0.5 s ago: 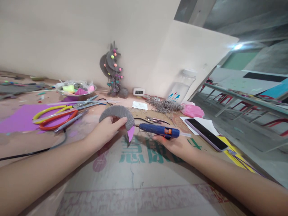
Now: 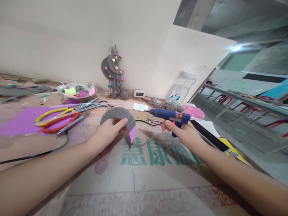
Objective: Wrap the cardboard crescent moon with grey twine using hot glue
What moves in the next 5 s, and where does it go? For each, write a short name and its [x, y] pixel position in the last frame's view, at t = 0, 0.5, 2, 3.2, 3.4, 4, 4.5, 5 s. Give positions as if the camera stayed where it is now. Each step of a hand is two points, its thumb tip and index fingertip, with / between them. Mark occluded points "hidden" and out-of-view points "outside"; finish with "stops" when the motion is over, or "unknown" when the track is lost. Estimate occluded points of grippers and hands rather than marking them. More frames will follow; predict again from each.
blue hot glue gun: [171, 116] hidden [147, 104] stops
grey twine strand: [145, 143] [145, 143] [140, 126] [134, 145] [135, 138] [138, 135] [140, 134] [141, 132]
left hand: [128, 120]/[126, 129] [129, 119]/[127, 129] [127, 120]/[125, 130] [129, 122]/[127, 128] [128, 124]/[127, 130] [132, 125]/[129, 135] [133, 126]/[132, 132] [133, 127]/[133, 134]

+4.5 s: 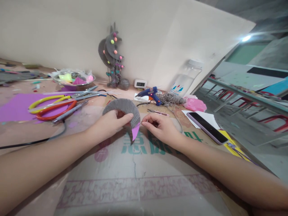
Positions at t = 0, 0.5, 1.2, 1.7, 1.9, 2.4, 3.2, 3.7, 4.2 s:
small pink thread snips: [158, 112] [158, 112] [158, 112] [158, 112] [158, 112] [156, 112] [145, 124] stops
grey twine strand: [141, 123] [142, 122] [145, 117] [145, 119] [143, 121] [150, 123] stops
left hand: [134, 114]/[133, 121] [135, 116]/[134, 123] [137, 114]/[136, 120] [135, 110]/[130, 120] stops
right hand: [143, 122]/[143, 125] [143, 122]/[143, 125] [148, 115]/[142, 116] [149, 117]/[151, 114] [146, 120]/[142, 120] [156, 112]/[153, 112] [149, 124]/[146, 123] stops

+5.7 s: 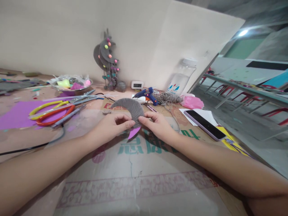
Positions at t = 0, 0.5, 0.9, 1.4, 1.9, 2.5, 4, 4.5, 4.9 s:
twine-wrapped crescent moon: [134, 107] [134, 107] [133, 108] [125, 110] [124, 108] [126, 108] [123, 109] [126, 115] [127, 117]
small pink thread snips: [152, 109] [152, 109] [152, 109] [150, 107] [151, 106] [146, 115] [148, 107] [149, 120] [144, 126]
left hand: [135, 122]/[131, 127] [132, 120]/[127, 130] [133, 120]/[130, 128] [130, 116]/[129, 120] [131, 114]/[129, 117] [132, 115]/[131, 121] [132, 116]/[129, 114] [129, 114]/[128, 118] [131, 114]/[132, 114]
right hand: [139, 118]/[141, 124] [138, 118]/[141, 125] [138, 119]/[141, 126] [151, 107]/[150, 103] [157, 107]/[151, 104] [137, 119]/[135, 119] [149, 107]/[141, 109] [151, 123]/[145, 119] [146, 130]/[141, 123]

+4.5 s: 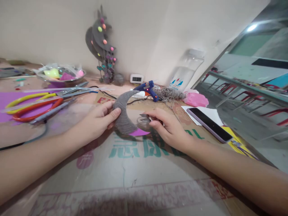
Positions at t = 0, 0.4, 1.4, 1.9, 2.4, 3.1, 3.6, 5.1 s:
twine-wrapped crescent moon: [121, 111] [121, 114] [122, 116] [122, 116] [122, 115] [122, 116] stops
small pink thread snips: [148, 118] [142, 125] [139, 128] stops
left hand: [124, 110]/[123, 115] [126, 110]/[128, 110] [126, 112]/[130, 109] [127, 112]/[130, 111] [126, 111]/[130, 111] [126, 112]/[129, 113] [125, 113]/[128, 113] [127, 114]/[131, 113]
right hand: [150, 122]/[143, 116] [144, 130]/[139, 121] [143, 130]/[138, 123] [142, 131]/[139, 123] [143, 130]/[140, 124] [142, 133]/[139, 124] stops

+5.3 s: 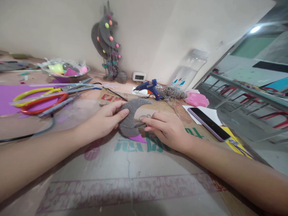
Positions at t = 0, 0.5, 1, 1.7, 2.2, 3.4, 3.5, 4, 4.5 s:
twine-wrapped crescent moon: [129, 114] [127, 112] [127, 108] [128, 111] [128, 111] [126, 109] [125, 109] [135, 108] [138, 106]
small pink thread snips: [143, 125] [146, 123] [145, 123] [143, 125] [145, 125] [144, 153] [155, 147] [158, 118] [161, 115]
left hand: [132, 111]/[135, 111] [132, 109]/[133, 110] [131, 106]/[130, 110] [132, 109]/[129, 113] [129, 109]/[129, 113] unknown
right hand: [146, 128]/[142, 121] [148, 126]/[143, 118] [149, 127]/[143, 119] [146, 128]/[142, 121] [148, 128]/[143, 119] [143, 141]/[143, 138] [143, 138]/[144, 131] [143, 117]/[143, 124] [147, 113]/[147, 120]

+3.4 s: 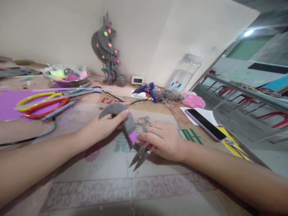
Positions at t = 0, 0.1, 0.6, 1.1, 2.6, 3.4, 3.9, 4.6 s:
twine-wrapped crescent moon: [124, 111] [124, 111] [134, 110] [136, 109] [135, 109] [127, 107] stops
small pink thread snips: [143, 153] [152, 148] [155, 119] [158, 117] [158, 116] [148, 135] [139, 129] [137, 130]
right hand: [141, 142]/[142, 139] [141, 139]/[142, 133] [141, 119]/[142, 125] [145, 116]/[145, 122] [144, 117]/[145, 121] [142, 140]/[141, 117] [143, 132]/[139, 126] [142, 132]/[138, 127]

